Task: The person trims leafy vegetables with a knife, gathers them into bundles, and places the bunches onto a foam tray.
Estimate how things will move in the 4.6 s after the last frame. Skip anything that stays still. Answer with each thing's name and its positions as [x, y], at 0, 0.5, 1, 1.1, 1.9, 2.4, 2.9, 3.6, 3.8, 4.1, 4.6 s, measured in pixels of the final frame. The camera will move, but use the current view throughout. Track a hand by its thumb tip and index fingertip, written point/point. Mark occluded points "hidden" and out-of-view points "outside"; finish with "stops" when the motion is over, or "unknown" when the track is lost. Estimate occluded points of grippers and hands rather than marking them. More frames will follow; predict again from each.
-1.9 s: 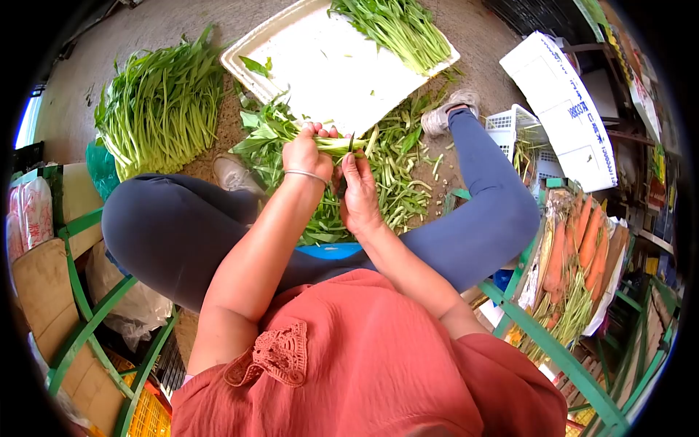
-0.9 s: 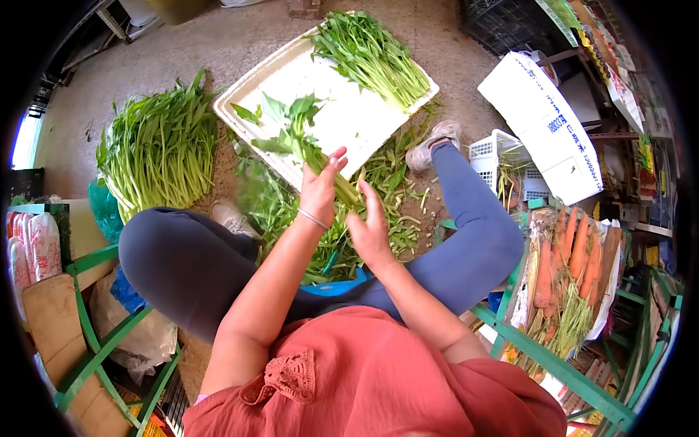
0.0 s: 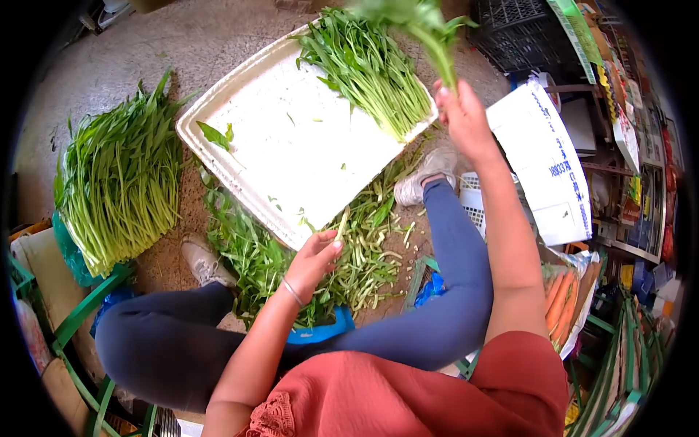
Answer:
small bunch of water spinach: [424, 24] [383, 53] [282, 121] [282, 121] hidden hidden hidden hidden hidden hidden hidden
large bundle of water spinach: [118, 180] [118, 180] [118, 180] [118, 180] [138, 180] [134, 184] [143, 156] [146, 166] [147, 168] [144, 173] [138, 184]
green plastic bag: [72, 253] [72, 253] [72, 253] [72, 253] [72, 253] [72, 253] [85, 248] [80, 248] [78, 242] [86, 241] [86, 241]
left hand: [339, 244]/[337, 236] [326, 228]/[325, 225] [357, 285]/[356, 258] [282, 423]/[279, 369] [80, 223]/[92, 224] [95, 211]/[108, 211] [96, 190]/[105, 219] [69, 233]/[71, 256] [86, 228]/[71, 232] [91, 215]/[108, 226] [96, 194]/[110, 185]
right hand: [441, 91]/[433, 90] [405, 114]/[413, 108] [392, 161]/[393, 140] [372, 178]/[369, 159] [170, 190]/[183, 191] [139, 156]/[146, 175] [124, 145]/[132, 163] unknown

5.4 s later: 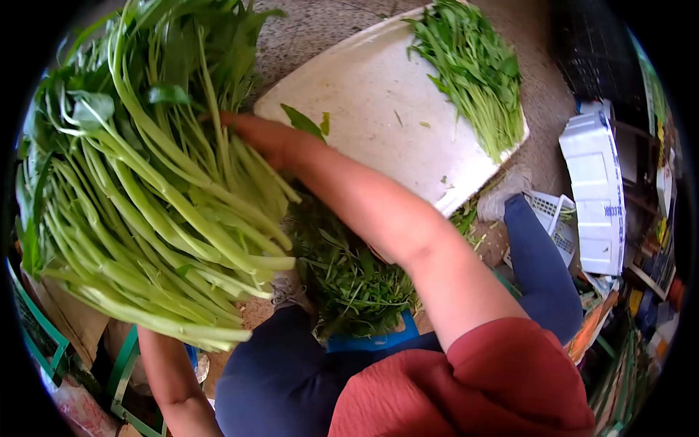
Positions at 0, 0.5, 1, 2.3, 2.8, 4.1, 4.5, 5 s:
large bundle of water spinach: [147, 175] [399, 170] [404, 162] [377, 162] [360, 159] [431, 111] [429, 115] [454, 121]
left hand: [124, 244]/[141, 220] [321, 194]/[357, 196] [373, 180]/[389, 181] [346, 219]/[356, 214] [336, 204]/[354, 202] [436, 119]/[437, 126] [429, 125]/[431, 133] [412, 155]/[423, 154]
right hand: [208, 119]/[189, 140] [473, 135]/[445, 132] [465, 140]/[450, 134] [434, 114]/[427, 118] [375, 67]/[369, 67] [474, 86]/[472, 84] [489, 82]/[482, 83] [523, 125]/[503, 114]

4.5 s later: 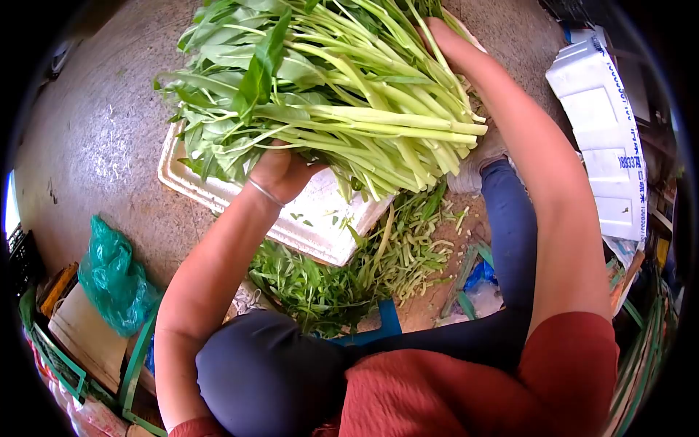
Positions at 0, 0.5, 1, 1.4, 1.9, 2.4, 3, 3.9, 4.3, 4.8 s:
large bundle of water spinach: [322, 93] [310, 98] [284, 110] [293, 118] [266, 160] [268, 161] [260, 164] [248, 174] [238, 171] [267, 149]
left hand: [297, 115]/[322, 116] [271, 165]/[296, 155] [244, 192]/[301, 147] [249, 194]/[285, 165] [265, 233]/[301, 191] [259, 240]/[275, 222] [279, 234]/[290, 224] [245, 244]/[259, 230] [263, 239]/[270, 227] [267, 199]/[275, 194]
right hand: [405, 21]/[407, 26] [388, 68]/[411, 58] [290, 223]/[372, 88] [287, 217]/[368, 130] [301, 242]/[343, 145] [281, 235]/[292, 182] [298, 234]/[307, 170] [245, 166]/[288, 114] [244, 199]/[247, 170] [261, 229]/[292, 152]

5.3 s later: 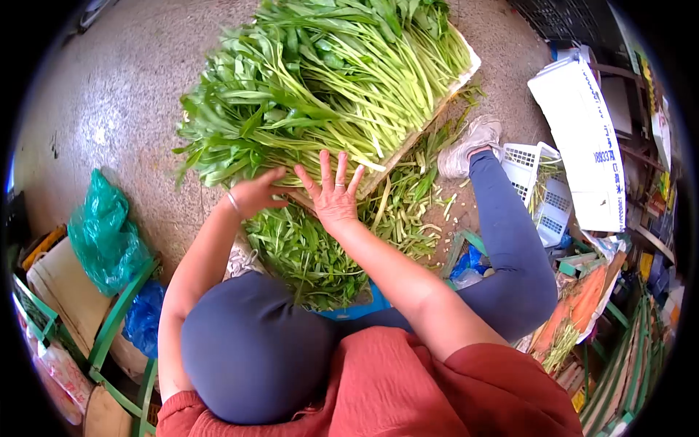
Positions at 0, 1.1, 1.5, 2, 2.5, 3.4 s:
large bundle of water spinach: [306, 98] [308, 93] [288, 94] [287, 122] [287, 114] [160, 148]
white foam tray: [341, 87] [341, 87] [341, 87] [341, 87] [321, 97] [187, 115]
left hand: [282, 175]/[283, 171] [269, 156]/[246, 168] [288, 129]/[259, 135] [274, 173]/[258, 164] [264, 190]/[270, 189] [171, 206]/[176, 198]
right hand: [330, 189]/[300, 163] [382, 23]/[405, 5] [328, 36]/[360, 6] [313, 89]/[315, 57] [423, 116]/[410, 116] [259, 81]/[266, 86]

